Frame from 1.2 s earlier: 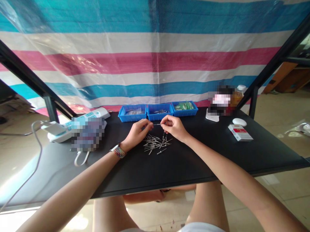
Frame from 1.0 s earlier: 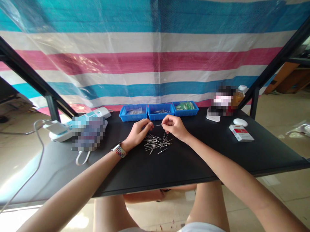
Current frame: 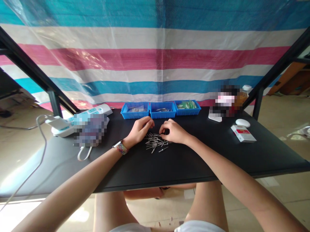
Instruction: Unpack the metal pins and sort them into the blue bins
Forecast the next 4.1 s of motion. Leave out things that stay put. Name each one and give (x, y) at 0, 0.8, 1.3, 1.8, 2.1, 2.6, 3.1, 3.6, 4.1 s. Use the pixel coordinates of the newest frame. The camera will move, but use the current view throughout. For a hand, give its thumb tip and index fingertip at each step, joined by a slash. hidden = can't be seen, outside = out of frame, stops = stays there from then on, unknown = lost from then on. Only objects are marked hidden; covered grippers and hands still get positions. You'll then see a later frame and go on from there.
thin metal pin: (159, 134) (159, 124) (159, 122) (159, 122) (159, 123) hidden hidden hidden hidden
thin metal pin: hidden hidden hidden hidden hidden hidden hidden (165, 138) (161, 127)
right hand: (163, 135)/(161, 135) (161, 123)/(162, 121) (161, 122)/(163, 123) (162, 124)/(164, 122) (163, 125)/(164, 124) (172, 109)/(171, 108) (168, 134)/(164, 134) (168, 137)/(165, 138) (163, 126)/(163, 126)

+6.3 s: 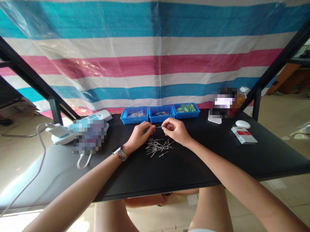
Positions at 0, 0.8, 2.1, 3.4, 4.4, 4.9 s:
left hand: (155, 127)/(153, 133) (153, 125)/(152, 134) (156, 128)/(155, 128) (155, 126)/(152, 133) (155, 133)/(155, 133) (155, 132)/(155, 133)
right hand: (162, 129)/(163, 128) (174, 112)/(171, 112) (160, 126)/(162, 127) (160, 126)/(163, 127) (160, 126)/(163, 129) (160, 128)/(164, 126)

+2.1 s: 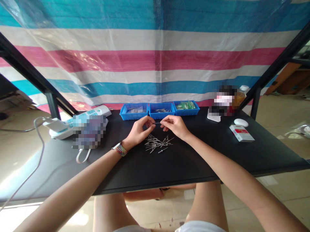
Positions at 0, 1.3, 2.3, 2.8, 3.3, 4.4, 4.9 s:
thin metal pin: (157, 124) (157, 123) (158, 125) (158, 125) (162, 118) hidden hidden
thin metal pin: hidden hidden hidden hidden hidden (152, 134) (160, 129)
right hand: (159, 122)/(162, 124) (160, 123)/(162, 124) (160, 122)/(163, 126) (160, 124)/(163, 123) (163, 117)/(166, 117) (160, 131)/(151, 136) (164, 127)/(161, 129)

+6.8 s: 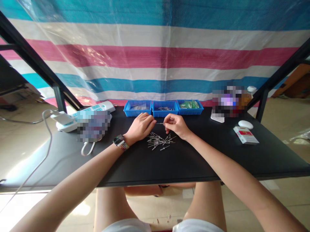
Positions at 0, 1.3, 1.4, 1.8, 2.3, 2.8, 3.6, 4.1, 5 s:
thin metal pin: hidden (156, 130) (158, 129) (162, 128) (160, 123) (161, 121) (161, 121) (167, 115) hidden
right hand: (161, 125)/(166, 123) (164, 129)/(155, 131) (163, 129)/(157, 132) (165, 126)/(163, 129) (161, 123)/(161, 122) (163, 119)/(165, 123) (162, 123)/(166, 122) (167, 117)/(165, 115) (162, 129)/(159, 130)

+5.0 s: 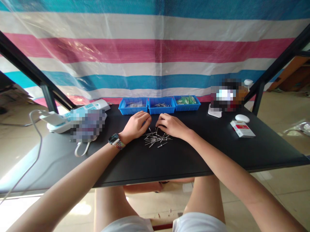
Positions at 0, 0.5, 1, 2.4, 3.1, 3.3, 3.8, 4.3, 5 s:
thin metal pin: (157, 128) (156, 119) (157, 118) hidden hidden hidden hidden hidden hidden
left hand: (151, 119)/(151, 124) (154, 122)/(155, 120) (154, 121)/(154, 121) (150, 117)/(145, 125) (153, 121)/(154, 121) (153, 121)/(154, 123) (153, 120)/(153, 122) (153, 120)/(152, 123) (144, 111)/(146, 116)
right hand: (159, 126)/(156, 128) (158, 121)/(156, 119) (157, 117)/(160, 119) (162, 124)/(159, 125) (161, 124)/(159, 119) (160, 122)/(160, 117) (159, 117)/(163, 116) (159, 119)/(162, 118) (159, 124)/(151, 126)

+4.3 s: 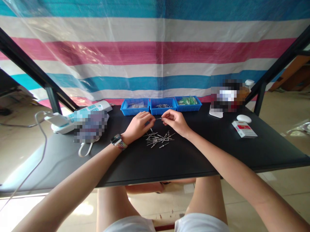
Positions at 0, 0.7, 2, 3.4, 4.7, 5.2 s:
thin metal pin: hidden hidden (158, 120) (160, 106) hidden hidden
left hand: (154, 120)/(154, 123) (146, 112)/(147, 117) (154, 120)/(153, 123) (150, 113)/(149, 118) (155, 120)/(154, 122) (155, 119)/(154, 119)
right hand: (160, 120)/(163, 119) (160, 125)/(152, 126) (162, 122)/(162, 121) (164, 107)/(165, 103) (161, 121)/(162, 117) (159, 118)/(162, 116)

